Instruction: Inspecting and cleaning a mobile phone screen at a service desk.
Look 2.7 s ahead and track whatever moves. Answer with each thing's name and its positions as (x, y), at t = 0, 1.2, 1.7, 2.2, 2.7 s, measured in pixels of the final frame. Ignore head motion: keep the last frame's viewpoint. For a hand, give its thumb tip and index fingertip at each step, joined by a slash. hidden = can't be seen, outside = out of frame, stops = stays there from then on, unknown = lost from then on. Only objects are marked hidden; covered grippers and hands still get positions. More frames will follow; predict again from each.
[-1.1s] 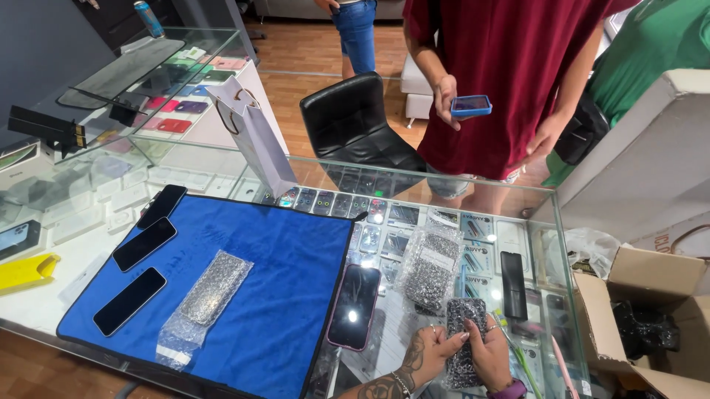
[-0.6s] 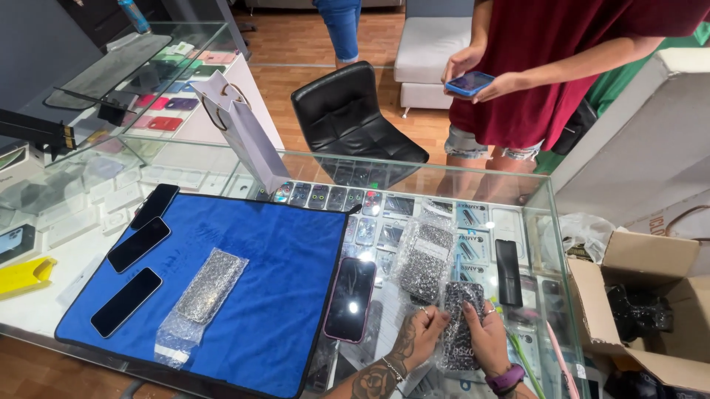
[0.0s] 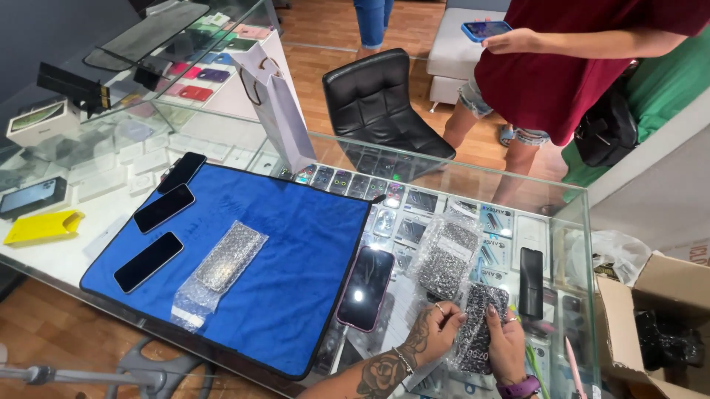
left hand: (465, 312)/(459, 325) (457, 315)/(453, 326) (458, 306)/(453, 323) (478, 331)/(463, 308) (464, 319)/(453, 305)
right hand: (489, 306)/(483, 315) (488, 310)/(488, 326) (501, 313)/(500, 307) (500, 311)/(493, 332) (490, 310)/(482, 311)

